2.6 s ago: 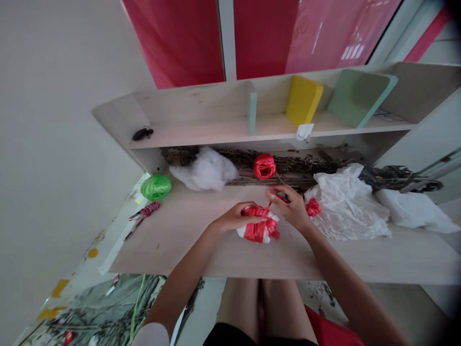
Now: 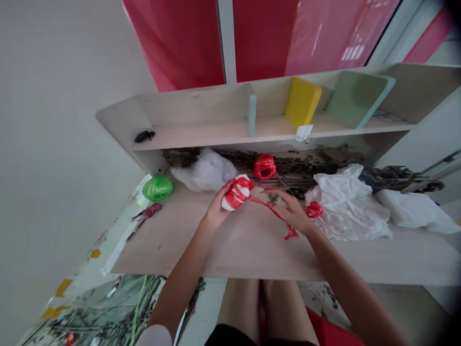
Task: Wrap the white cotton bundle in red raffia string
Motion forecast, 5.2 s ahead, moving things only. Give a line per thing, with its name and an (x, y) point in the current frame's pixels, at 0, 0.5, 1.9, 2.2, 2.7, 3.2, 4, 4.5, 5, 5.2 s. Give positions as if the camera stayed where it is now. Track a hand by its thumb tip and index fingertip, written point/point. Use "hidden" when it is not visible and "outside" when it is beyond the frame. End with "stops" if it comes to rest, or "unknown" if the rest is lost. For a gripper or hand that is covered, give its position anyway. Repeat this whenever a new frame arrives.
white cotton bundle wrapped in red raffia: (237, 192) (243, 200) (238, 196) (241, 196) (240, 192) (255, 190) (253, 196) (251, 207) (240, 194) (244, 204)
length of red raffia string: (271, 207) (276, 228) (266, 191) (264, 205) (263, 216) (263, 222) (262, 222) (271, 204) (260, 218) (279, 193)
left hand: (231, 184)/(235, 181) (239, 189)/(243, 188) (234, 190)/(238, 188) (238, 188)/(238, 186) (243, 193)/(235, 182) (254, 204)/(255, 186) (257, 208)/(254, 189) (257, 203)/(254, 194) (240, 190)/(236, 184) (248, 201)/(246, 192)
right hand: (268, 202)/(264, 194) (261, 208)/(257, 207) (271, 193)/(267, 197) (259, 206)/(259, 213) (256, 206)/(258, 218) (262, 202)/(259, 206) (257, 212)/(256, 216) (263, 207)/(263, 200) (260, 220)/(264, 226) (286, 192)/(286, 198)

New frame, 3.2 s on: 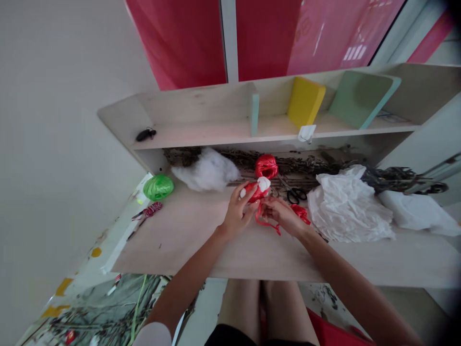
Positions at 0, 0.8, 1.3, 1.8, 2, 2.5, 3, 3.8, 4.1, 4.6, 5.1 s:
white cotton bundle wrapped in red raffia: (256, 190) (255, 196) (253, 207) (241, 194) (245, 204) (258, 241) (248, 244) (244, 240) (246, 240) (246, 239) (250, 240)
length of red raffia string: (265, 222) (264, 223) (273, 205) (262, 218) (282, 194) (270, 200) (268, 207) (271, 208) stops
left hand: (255, 204)/(257, 186) (259, 209)/(255, 189) (259, 204)/(255, 194) (242, 190)/(238, 184) (250, 201)/(247, 192) (267, 234)/(266, 234) (257, 239)/(261, 237) (252, 232)/(254, 229) (254, 233)/(256, 229) (255, 233)/(256, 231) (259, 233)/(259, 232)
right hand: (264, 202)/(261, 206) (258, 212)/(258, 217) (265, 207)/(265, 200) (262, 220)/(266, 226) (289, 192)/(288, 198) (294, 180)/(283, 179) (288, 184)/(297, 173) (271, 205)/(271, 213) (269, 202)/(264, 207) (271, 197)/(275, 208) (274, 193)/(280, 210)

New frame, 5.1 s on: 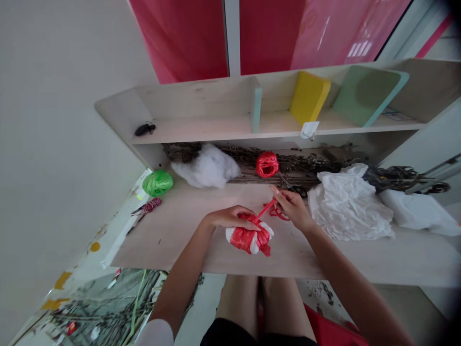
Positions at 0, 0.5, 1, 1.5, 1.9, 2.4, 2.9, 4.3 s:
white cotton bundle wrapped in red raffia: (249, 236) (250, 235) (249, 233) (251, 233) (252, 234) (249, 225) (244, 223) (253, 230)
length of red raffia string: (273, 203) (269, 212) (270, 212) (269, 207) (267, 207) (271, 202) (276, 199) (284, 196)
left hand: (259, 230)/(258, 229) (260, 227)/(261, 226) (258, 225)/(259, 226) (261, 226)/(258, 227) (260, 233)/(261, 225) (256, 218)/(258, 214) (251, 214)/(249, 214) (262, 222)/(261, 222)
right hand: (274, 190)/(280, 207) (267, 207)/(263, 204) (267, 209)/(270, 211) (267, 199)/(272, 213) (265, 200)/(268, 211) (269, 207)/(267, 202) (278, 191)/(282, 201) (290, 181)/(287, 197)

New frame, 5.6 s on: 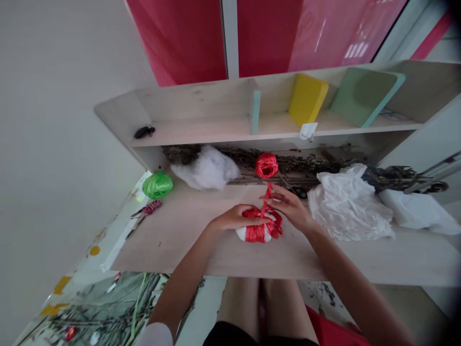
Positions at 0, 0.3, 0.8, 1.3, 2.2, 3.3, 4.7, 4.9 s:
white cotton bundle wrapped in red raffia: (254, 227) (254, 226) (254, 226) (258, 227) (261, 226) (265, 217) hidden (231, 189)
length of red raffia string: (269, 195) (269, 194) (270, 193) (271, 192) (272, 188) (278, 191) (269, 206) (265, 201)
left hand: (267, 222)/(264, 220) (266, 221)/(263, 219) (266, 221)/(263, 219) (269, 226)/(263, 221) (273, 232)/(268, 221) (276, 237)/(258, 182) unknown
right hand: (269, 201)/(266, 186) (271, 200)/(266, 185) (270, 199)/(266, 183) (268, 197)/(270, 185) (266, 202)/(269, 175) (265, 199)/(272, 176) (271, 195)/(270, 193) (262, 205)/(268, 201)

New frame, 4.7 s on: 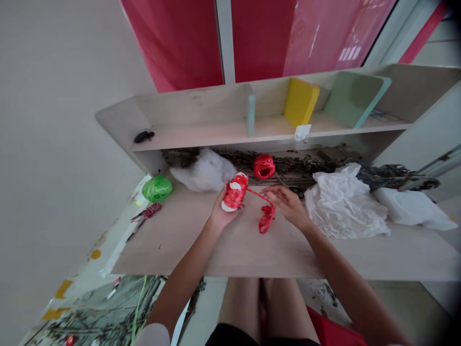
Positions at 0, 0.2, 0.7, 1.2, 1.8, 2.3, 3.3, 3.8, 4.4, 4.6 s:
white cotton bundle wrapped in red raffia: hidden (229, 190) (203, 182) (203, 182) (237, 193) (232, 191) (230, 191) stops
length of red raffia string: (267, 207) (263, 202) (290, 183) (256, 203) (265, 201) (266, 198) stops
right hand: (268, 196)/(267, 194) (260, 205)/(265, 202) (304, 175)/(298, 179) (319, 173)/(328, 170) (261, 199)/(265, 196) (265, 198)/(265, 195) (264, 196)/(272, 198) (271, 194)/(272, 203) (268, 194)/(270, 206) (264, 198)/(267, 197)

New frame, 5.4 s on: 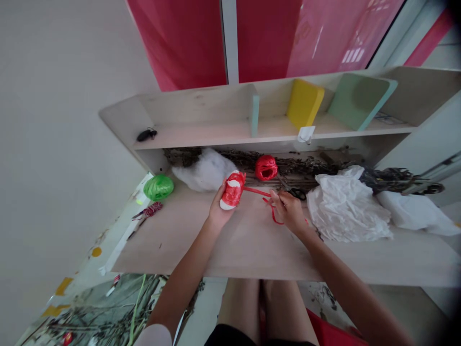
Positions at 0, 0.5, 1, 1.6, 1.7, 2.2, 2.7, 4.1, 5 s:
white cotton bundle wrapped in red raffia: (233, 190) (238, 193) (245, 196) (249, 200) (249, 200) (250, 201) (250, 201) (249, 200) (251, 196)
length of red raffia string: (269, 197) (271, 199) (267, 206) (279, 223) (277, 223) (278, 226) (275, 226) (276, 227) (274, 224)
left hand: (225, 182)/(230, 175) (231, 185)/(235, 177) (241, 188)/(246, 181) (246, 190)/(251, 186) (247, 191)/(252, 186) (247, 192)/(250, 187) (248, 192)/(247, 191) (247, 191)/(247, 189) (256, 202)/(250, 190)
right hand: (271, 196)/(271, 208) (275, 194)/(277, 205) (261, 205)/(261, 204) (266, 197)/(268, 205) (268, 196)/(269, 202) (268, 199)/(267, 205) (265, 200)/(266, 206) (264, 200)/(268, 213) (267, 196)/(267, 216)

